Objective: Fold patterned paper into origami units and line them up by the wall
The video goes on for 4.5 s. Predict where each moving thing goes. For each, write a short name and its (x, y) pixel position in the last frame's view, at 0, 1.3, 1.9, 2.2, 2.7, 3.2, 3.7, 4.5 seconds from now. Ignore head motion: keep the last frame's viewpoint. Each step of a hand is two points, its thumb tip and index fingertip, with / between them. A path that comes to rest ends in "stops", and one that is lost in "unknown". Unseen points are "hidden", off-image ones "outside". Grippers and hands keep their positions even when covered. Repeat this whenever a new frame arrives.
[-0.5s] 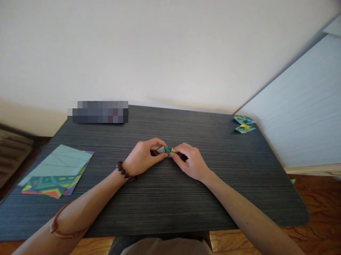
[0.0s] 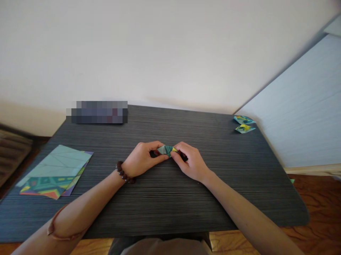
teal patterned origami boat: (167, 150) (169, 151) (170, 142) (170, 145) (169, 146) stops
left hand: (168, 156)/(166, 154) (166, 147)/(167, 145) (158, 137)/(159, 140) (163, 146)/(160, 142) (159, 149)/(163, 147) (164, 156)/(165, 150) (166, 157)/(166, 149) (164, 152)/(164, 151)
right hand: (173, 154)/(173, 157) (176, 149)/(174, 149) (185, 142)/(184, 141) (183, 146)/(183, 143) (179, 148)/(177, 143) (176, 153)/(176, 153) (179, 149)/(180, 150) (178, 153)/(175, 153)

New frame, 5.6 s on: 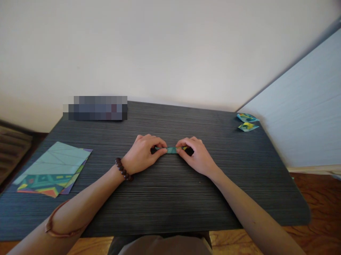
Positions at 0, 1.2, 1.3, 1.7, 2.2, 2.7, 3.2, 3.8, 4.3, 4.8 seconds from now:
left hand: (167, 150)/(166, 149) (166, 150)/(166, 149) (166, 150)/(167, 150) (165, 150)/(166, 149) (164, 162)/(171, 154) (162, 160)/(172, 154) (162, 155)/(169, 149) (166, 150)/(165, 150) (164, 149)/(163, 150) (162, 150)/(166, 147)
right hand: (178, 151)/(178, 150) (173, 151)/(177, 151) (173, 151)/(178, 152) (175, 152)/(177, 153) (176, 152)/(177, 152) (176, 152)/(177, 153) (171, 157)/(175, 148) (174, 151)/(173, 151) (176, 149)/(175, 152) (179, 146)/(177, 150)

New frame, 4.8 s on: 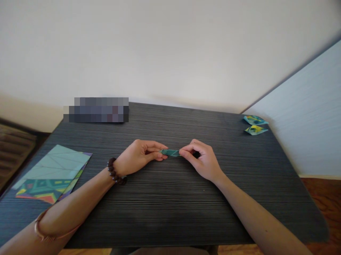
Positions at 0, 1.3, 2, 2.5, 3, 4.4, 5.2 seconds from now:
right hand: (182, 151)/(181, 154) (179, 157)/(178, 158) (179, 156)/(178, 153) (176, 159)/(175, 160) (180, 156)/(178, 154) stops

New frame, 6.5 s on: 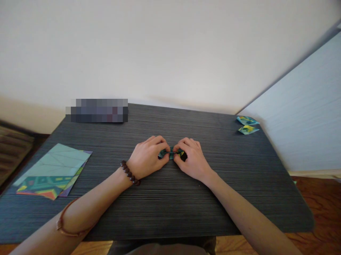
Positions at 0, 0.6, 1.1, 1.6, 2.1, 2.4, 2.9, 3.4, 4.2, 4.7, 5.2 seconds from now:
teal patterned origami boat: (172, 154) (172, 154) (170, 152) (171, 151) (170, 148) (169, 147) (168, 148) (168, 147) (168, 147) (170, 145) (170, 143)
left hand: (167, 153)/(168, 153) (167, 153)/(168, 153) (160, 154)/(163, 150) (163, 151)/(162, 149) (158, 147)/(157, 142) (156, 147)/(157, 143) (158, 146)/(158, 146) (157, 148)/(158, 141) (159, 148)/(160, 148) (157, 143)/(158, 141) (156, 139)/(155, 142)
right hand: (177, 155)/(174, 153) (175, 154)/(174, 152) (177, 153)/(175, 152) (175, 152)/(173, 151) (181, 151)/(180, 147) (182, 150)/(180, 147) (179, 150)/(177, 150) (182, 149)/(177, 147) (178, 151)/(175, 151) (183, 147)/(180, 144) (187, 143)/(183, 142)

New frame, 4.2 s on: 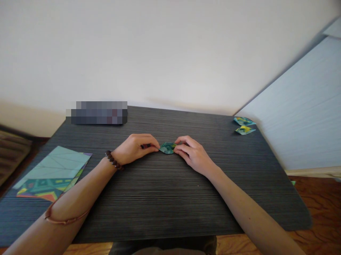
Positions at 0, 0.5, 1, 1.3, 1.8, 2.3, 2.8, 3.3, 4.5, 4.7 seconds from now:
teal patterned origami boat: (167, 148) (169, 146) (169, 144) (169, 147) (168, 147) (236, 137) (249, 137) stops
left hand: (158, 149)/(160, 150) (156, 144)/(157, 142) (156, 140)/(154, 143) (158, 144)/(156, 142) (157, 146)/(155, 143) (166, 147)/(166, 147) (167, 152)/(169, 144) (169, 154)/(171, 142) (91, 165)/(83, 149) (76, 173)/(81, 176)
right hand: (177, 152)/(174, 152) (182, 148)/(179, 145) (186, 144)/(181, 143) (184, 146)/(182, 142) (182, 149)/(180, 147) (250, 144)/(251, 139) (264, 141)/(264, 138) (261, 143)/(266, 140) (171, 146)/(175, 132) (170, 146)/(175, 133)

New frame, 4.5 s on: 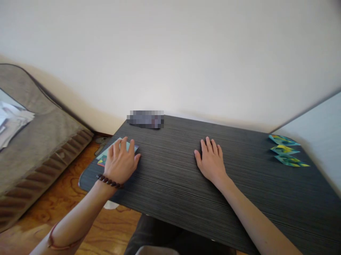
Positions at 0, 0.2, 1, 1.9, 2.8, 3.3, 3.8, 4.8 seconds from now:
mint green patterned paper sheet: (116, 149) (116, 149) (124, 149) (195, 147) (200, 154) (201, 150) stops
left hand: (139, 153)/(136, 141) (130, 156)/(131, 160) (130, 154)/(126, 152) (195, 164)/(200, 161) (195, 158)/(194, 142) (195, 151)/(194, 144) (195, 148)/(196, 149) (193, 148)/(196, 147)
right hand: (197, 152)/(202, 141) (197, 151)/(202, 141) (195, 152)/(200, 141) (211, 148)/(210, 140) (206, 151)/(204, 143) (212, 150)/(216, 137) (208, 153)/(203, 147) (222, 147)/(206, 142)

